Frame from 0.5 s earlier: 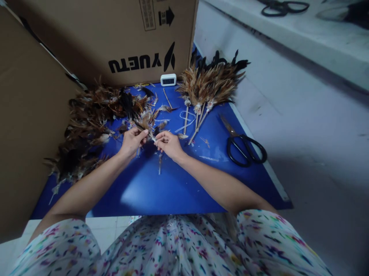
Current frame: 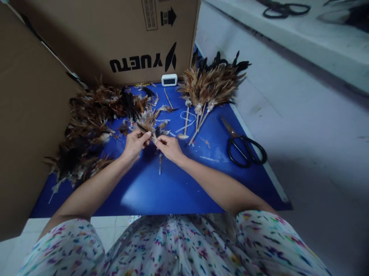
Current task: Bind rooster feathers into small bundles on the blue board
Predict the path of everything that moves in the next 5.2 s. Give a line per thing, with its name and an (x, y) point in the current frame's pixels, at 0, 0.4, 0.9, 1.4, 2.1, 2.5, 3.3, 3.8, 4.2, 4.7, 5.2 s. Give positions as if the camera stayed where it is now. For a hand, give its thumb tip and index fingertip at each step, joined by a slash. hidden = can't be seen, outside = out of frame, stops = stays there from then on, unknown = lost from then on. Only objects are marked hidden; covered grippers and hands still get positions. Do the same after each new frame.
small brown feather bunch: (148, 126) (141, 128) (152, 126) (166, 128) stops
black feather bunch: (128, 103) (128, 103) (128, 103) (128, 103) (127, 93) (127, 94) (142, 112) (143, 115) (139, 115) (128, 113) (146, 115)
left hand: (152, 132)/(148, 137) (143, 128)/(137, 134) (156, 129)/(148, 129) (136, 123)/(138, 122) (126, 115)/(125, 118) (137, 121)/(135, 121) (157, 135)/(152, 140) (155, 134)/(150, 140) (153, 132)/(147, 141) (136, 125)/(134, 137) (148, 132)/(146, 138)
right hand: (156, 142)/(157, 147) (156, 145)/(153, 148) (153, 153)/(149, 154) (149, 163)/(145, 164) (147, 164)/(144, 165) (152, 149)/(147, 149) (156, 140)/(158, 142) (158, 144)/(157, 145) (157, 144)/(157, 146) (160, 143)/(159, 145) (162, 140)/(161, 142)

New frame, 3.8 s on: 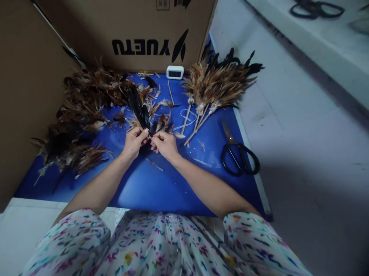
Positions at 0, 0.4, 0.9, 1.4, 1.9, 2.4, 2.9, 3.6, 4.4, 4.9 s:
black feather bunch: (139, 108) (135, 108) (123, 103) (143, 108) (156, 118) (162, 125) stops
red rubber band: hidden (150, 139) (152, 137) (153, 135) (185, 150) stops
brown feather tuft with white base: hidden hidden hidden hidden hidden (114, 100) (116, 99) (97, 93) (61, 142) hidden
left hand: (151, 129)/(145, 135) (148, 127)/(142, 135) (131, 117)/(128, 129) (143, 126)/(141, 132) (152, 132)/(150, 131) (121, 109)/(119, 112) (123, 109)/(119, 108) (104, 99)/(103, 97) (55, 146)/(64, 142) (128, 129)/(138, 121)
right hand: (153, 139)/(152, 141) (152, 140)/(152, 142) (155, 139)/(154, 141) (157, 136)/(156, 138) (188, 151)/(186, 154) (190, 154)/(185, 155) (195, 151)/(191, 153) (197, 151)/(194, 152) (201, 152)/(196, 148) (199, 149)/(196, 147)

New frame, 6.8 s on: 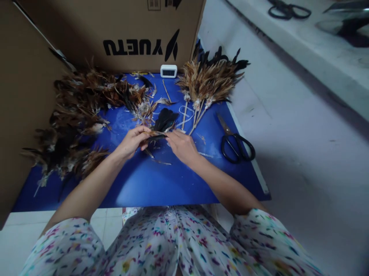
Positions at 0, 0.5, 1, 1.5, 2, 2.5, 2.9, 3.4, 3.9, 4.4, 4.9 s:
thin bunch of brown and dark feathers: (153, 136) (150, 134) (140, 125) (97, 115) (93, 115) hidden hidden hidden hidden hidden hidden
left hand: (152, 135)/(149, 134) (161, 140)/(157, 144) (147, 130)/(146, 135) (104, 125)/(99, 124) (100, 126)/(91, 126) (86, 128)/(70, 117) (108, 128)/(105, 128) (120, 129)/(120, 131) (134, 117)/(133, 119) (128, 112)/(129, 116) (128, 110)/(124, 111)
right hand: (166, 138)/(163, 138) (158, 144)/(159, 154) (162, 148)/(158, 147) (163, 149)/(160, 150) stops

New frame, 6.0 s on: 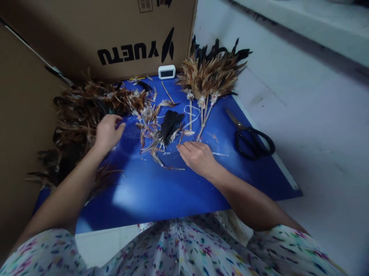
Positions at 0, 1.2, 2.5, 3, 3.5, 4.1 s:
left hand: (124, 124)/(123, 121) (159, 105)/(155, 97) (163, 125)/(158, 117) (156, 127)/(155, 121) (136, 133)/(138, 121) (168, 148)/(163, 149)
right hand: (181, 148)/(180, 151) (178, 150)/(176, 153) (126, 188)/(125, 157) (121, 188)/(114, 170) (212, 117)/(199, 111) (190, 134)/(186, 136)

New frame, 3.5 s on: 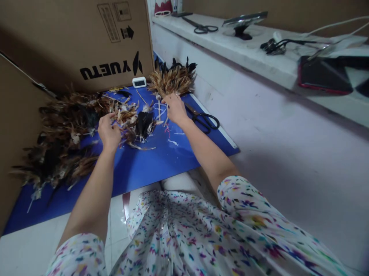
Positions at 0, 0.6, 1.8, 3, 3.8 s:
long black feathers: hidden hidden (156, 112) (129, 91) (127, 101)
left hand: (115, 125)/(116, 116) (144, 136)/(140, 139) (143, 131)/(144, 134) (134, 125)/(135, 129) (136, 125)/(135, 129)
right hand: (171, 107)/(162, 104) (159, 123)/(157, 125) (141, 126)/(143, 126) (145, 126)/(148, 128) (150, 136)/(153, 138)

